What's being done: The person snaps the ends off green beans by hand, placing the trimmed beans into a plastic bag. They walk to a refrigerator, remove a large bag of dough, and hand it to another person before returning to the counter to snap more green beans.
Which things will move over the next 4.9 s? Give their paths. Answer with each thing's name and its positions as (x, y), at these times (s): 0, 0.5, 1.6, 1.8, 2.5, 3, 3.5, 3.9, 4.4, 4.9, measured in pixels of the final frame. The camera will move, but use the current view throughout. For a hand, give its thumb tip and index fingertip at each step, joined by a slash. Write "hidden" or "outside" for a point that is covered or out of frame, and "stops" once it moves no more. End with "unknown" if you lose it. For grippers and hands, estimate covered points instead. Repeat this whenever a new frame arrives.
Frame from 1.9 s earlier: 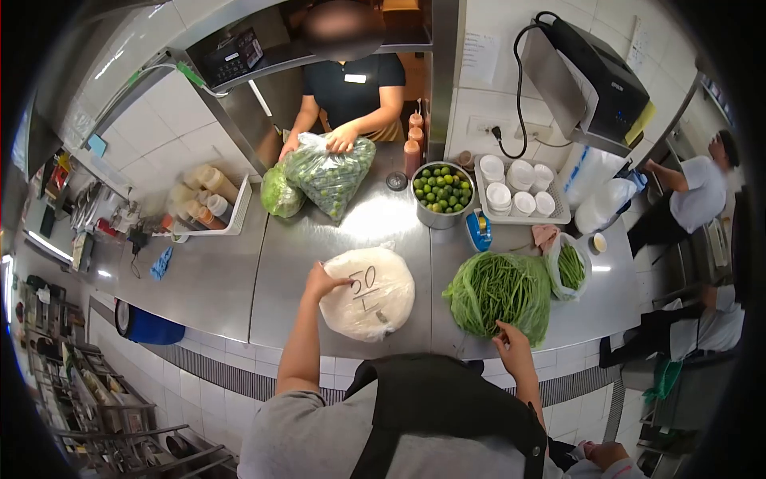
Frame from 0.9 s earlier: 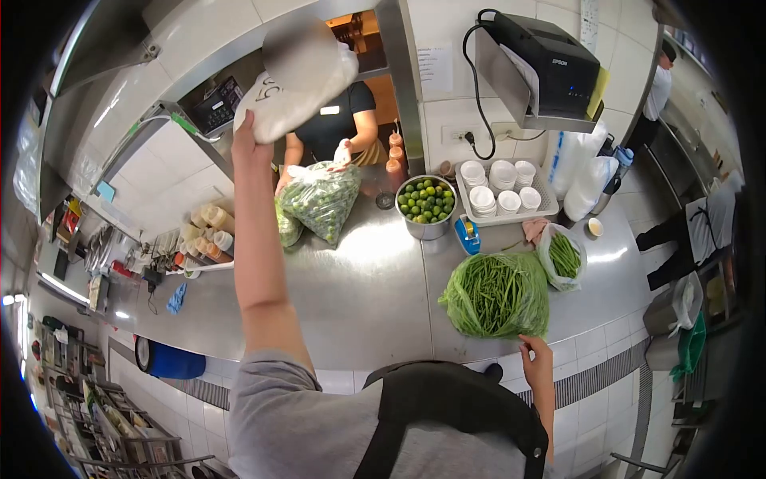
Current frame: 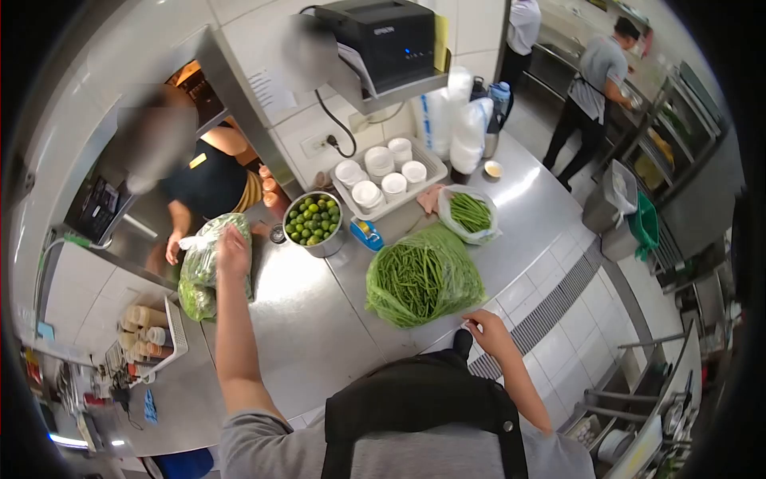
left hand: (221, 230)/(226, 225) (389, 304)/(390, 319) (422, 286)/(419, 284) (421, 280)/(420, 279) (375, 292)/(383, 289) (379, 255)/(387, 251) (397, 255)/(406, 250) (402, 276)/(405, 282) (431, 336)/(429, 327) (425, 343)/(428, 332)
right hand: (470, 324)/(467, 318) (437, 268)/(437, 261) (430, 268)/(429, 258) (433, 265)/(432, 262) (423, 272)/(417, 271) (423, 283)/(423, 281) (424, 276)/(429, 279) (431, 280)/(434, 273) (443, 267)/(438, 267) (449, 236)/(446, 231)

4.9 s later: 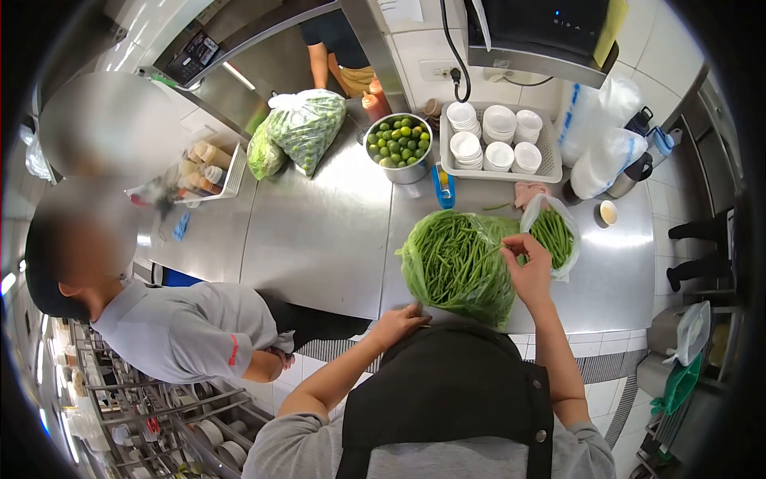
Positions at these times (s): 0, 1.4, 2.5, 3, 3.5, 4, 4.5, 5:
handful of green beans: hidden (433, 255) (408, 249) (435, 275) (446, 261) (244, 66) (455, 241) (452, 243)
left hand: (419, 323)/(429, 317) (440, 253)/(441, 246) (403, 226)/(410, 227) (447, 270)/(450, 278) (456, 254)/(467, 262) (290, 57)/(287, 29) (473, 247)/(480, 240) (475, 250)/(478, 243)
right hand: (505, 251)/(505, 244) (440, 282)/(442, 274) (464, 269)/(469, 265) (482, 281)/(485, 267) (486, 260)/(485, 258) (485, 258)/(483, 256) (486, 257)/(485, 253) (482, 243)/(482, 234)

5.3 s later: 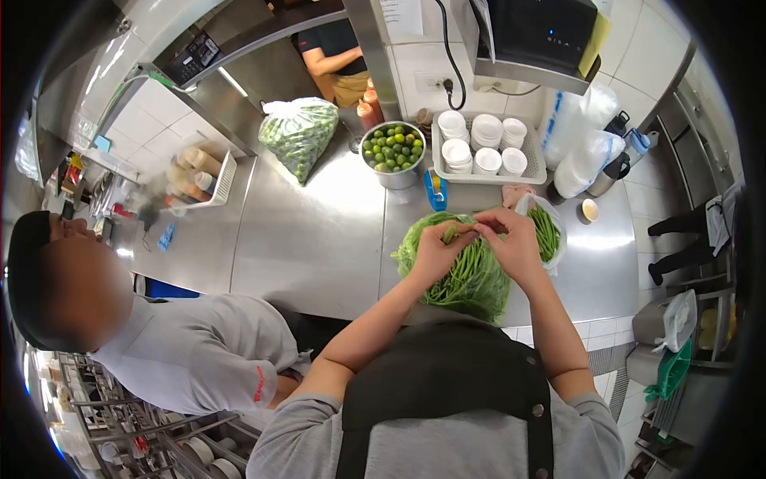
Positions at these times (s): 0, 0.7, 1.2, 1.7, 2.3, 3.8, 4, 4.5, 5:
handful of green beans: (454, 234) (452, 235) (444, 241) (421, 228) (403, 211) (405, 221) (395, 219) (417, 234) (431, 242)
left hand: (472, 235)/(475, 228) (465, 241)/(467, 243) (448, 243)/(448, 237) (439, 228)/(441, 233) (424, 205)/(425, 203) (423, 212)/(423, 207) (402, 210)/(408, 203) (411, 221)/(419, 214) (452, 254)/(445, 245)
right hand: (481, 228)/(480, 219) (486, 222)/(480, 215) (469, 236)/(471, 231) (476, 210)/(471, 211) (452, 233)/(451, 238) (461, 221)/(466, 226) (458, 244)/(462, 245) (464, 267)/(460, 263) (455, 242)/(454, 239)

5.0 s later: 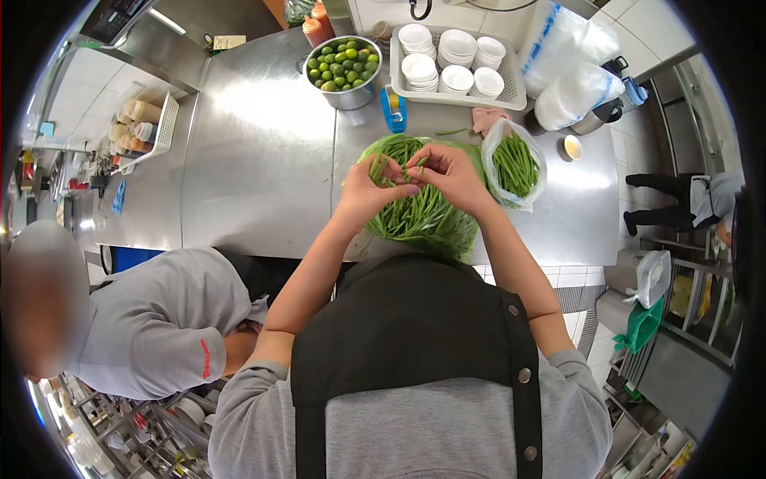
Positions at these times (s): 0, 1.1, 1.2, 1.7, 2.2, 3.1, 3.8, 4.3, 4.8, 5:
handful of green beans: (383, 171) (371, 177) (362, 168) (341, 154) (349, 164) (386, 176) (378, 175) (348, 157) (352, 173) (367, 184)
left hand: (410, 185)/(401, 174) (396, 190)/(391, 183) (391, 178)/(387, 172) (369, 141)/(368, 139) (360, 151)/(367, 148) (418, 185)/(416, 170) (407, 181)/(401, 176) (367, 144)/(373, 149) (351, 154)/(362, 148) (367, 170)/(374, 163)
right hand: (413, 172)/(412, 168) (416, 169)/(417, 172) (414, 177)/(413, 179) (396, 178)/(398, 177) (426, 163)/(428, 164) (424, 170)/(423, 164) (423, 160)/(428, 160) (403, 178)/(402, 174) (429, 182)/(422, 183) (436, 197)/(426, 198)

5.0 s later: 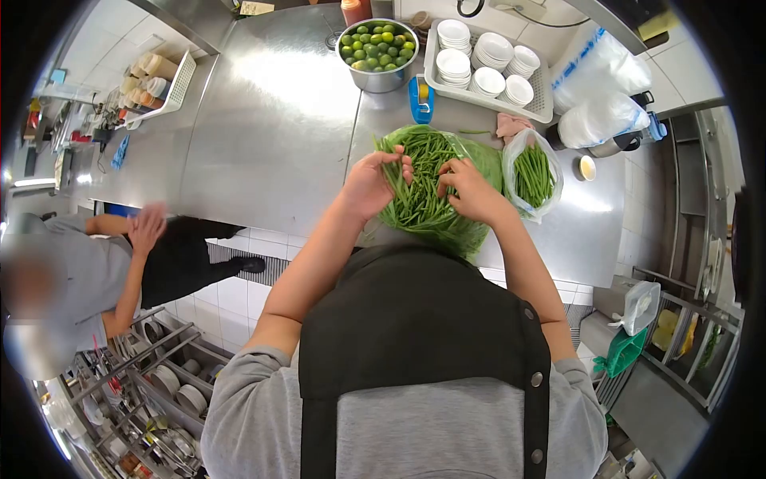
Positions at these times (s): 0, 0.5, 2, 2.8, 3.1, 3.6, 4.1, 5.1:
handful of green beans: (390, 170) (378, 166) (345, 132) (360, 160) (371, 155) (385, 176) (399, 171) (405, 172)
left hand: (392, 155)/(400, 150) (393, 152)/(402, 154) (371, 117)/(378, 118) (354, 129)/(362, 140) (388, 142)/(379, 168) (407, 165)/(409, 178) (429, 178)/(428, 176) (428, 184)/(427, 177)
right hand: (454, 194)/(444, 193) (441, 191)/(439, 183) (427, 173)/(427, 169) (437, 166)/(438, 172) (439, 172)/(438, 169) (423, 179)/(428, 174) (431, 161)/(439, 161) (435, 184)/(440, 177)

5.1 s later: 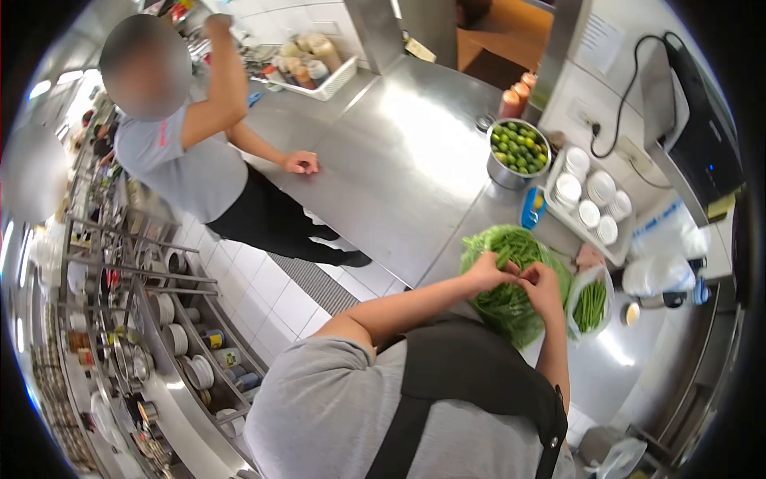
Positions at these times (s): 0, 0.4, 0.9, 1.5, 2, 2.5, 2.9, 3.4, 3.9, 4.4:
handful of green beans: (503, 262) (509, 259) (503, 250) (489, 232) (488, 264) (495, 321) (500, 308) (497, 295) (527, 269) (528, 272)
left hand: (517, 279)/(517, 274) (525, 276)/(520, 270) (525, 265)/(522, 260) (509, 229)/(509, 235) (501, 244)/(496, 261) (524, 310)/(524, 320) (523, 302)/(526, 309) (517, 283)/(521, 291) (538, 282)/(534, 272) (536, 279)/(543, 269)
right hand: (520, 281)/(526, 277) (529, 265)/(532, 267) (530, 269)/(528, 270) (516, 279)/(516, 280) (522, 293)/(525, 289) (547, 293)/(547, 284) (542, 289)/(548, 287) (553, 274)/(554, 271) (544, 276)/(544, 269) (553, 273)/(553, 275)

